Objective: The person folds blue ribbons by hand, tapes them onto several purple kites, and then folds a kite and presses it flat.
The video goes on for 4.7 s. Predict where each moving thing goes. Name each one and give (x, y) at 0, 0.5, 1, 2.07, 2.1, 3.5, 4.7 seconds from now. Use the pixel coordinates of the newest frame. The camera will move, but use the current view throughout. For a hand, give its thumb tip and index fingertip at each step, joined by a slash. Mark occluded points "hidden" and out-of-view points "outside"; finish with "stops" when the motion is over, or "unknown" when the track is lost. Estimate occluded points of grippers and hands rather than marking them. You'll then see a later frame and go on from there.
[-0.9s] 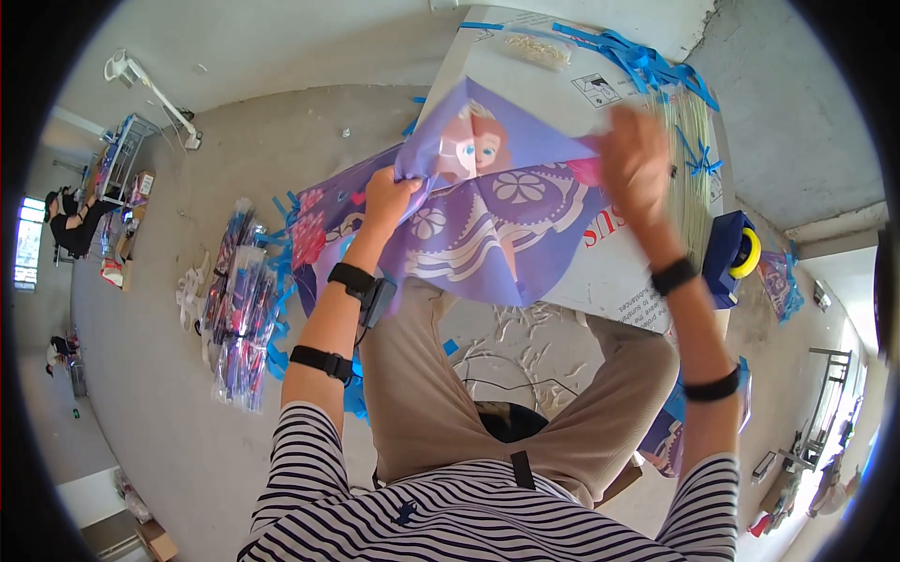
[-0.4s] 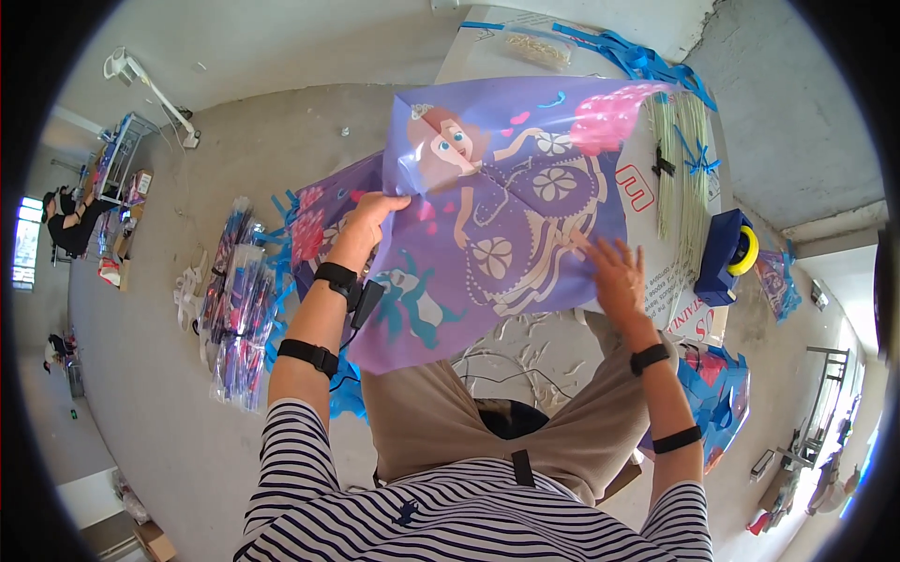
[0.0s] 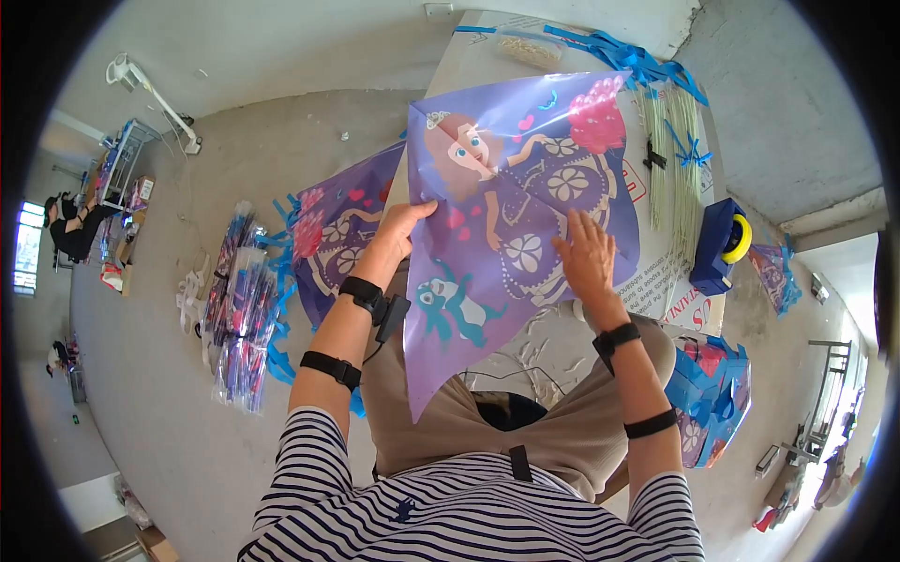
purple princess kite: (513, 201) (521, 191) (556, 223) (539, 253) (538, 249) (544, 213) (529, 220)
left hand: (435, 204)/(437, 203) (439, 251)/(434, 255) (461, 285)/(449, 256) (483, 247)/(498, 213) (481, 246)/(496, 209) (464, 259)/(469, 197) (486, 297)/(466, 231)
right hand: (556, 241)/(569, 213) (586, 208)/(600, 192) (534, 309)/(537, 272) (583, 248)/(584, 233) (587, 236)/(587, 222) (560, 281)/(583, 248) (530, 283)/(551, 245)

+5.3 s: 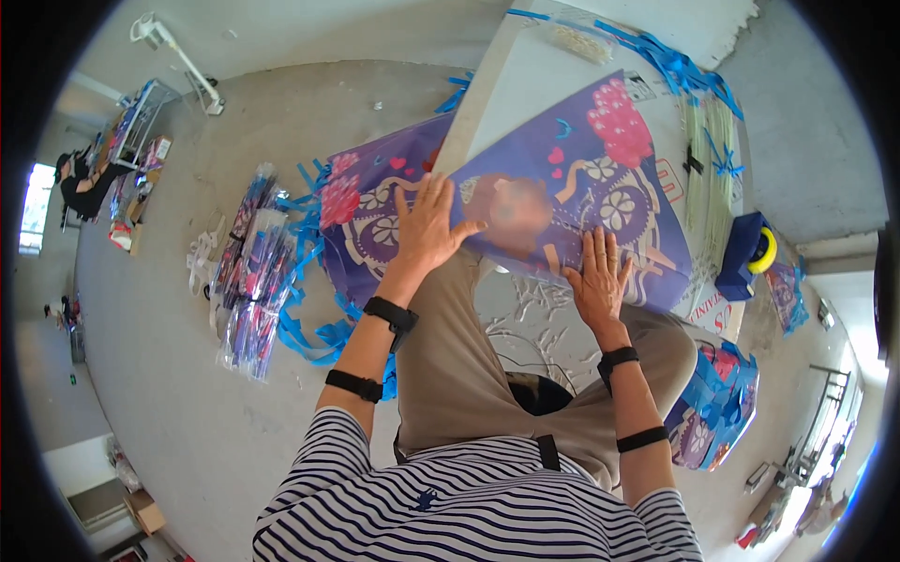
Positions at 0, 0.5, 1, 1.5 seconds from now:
left hand: (484, 229)/(446, 178) (522, 276)/(520, 215) (513, 286)/(513, 213) (517, 284)/(513, 213)
right hand: (566, 268)/(591, 235) (518, 262)/(547, 222) (582, 269)/(613, 242) (648, 274)/(672, 270)

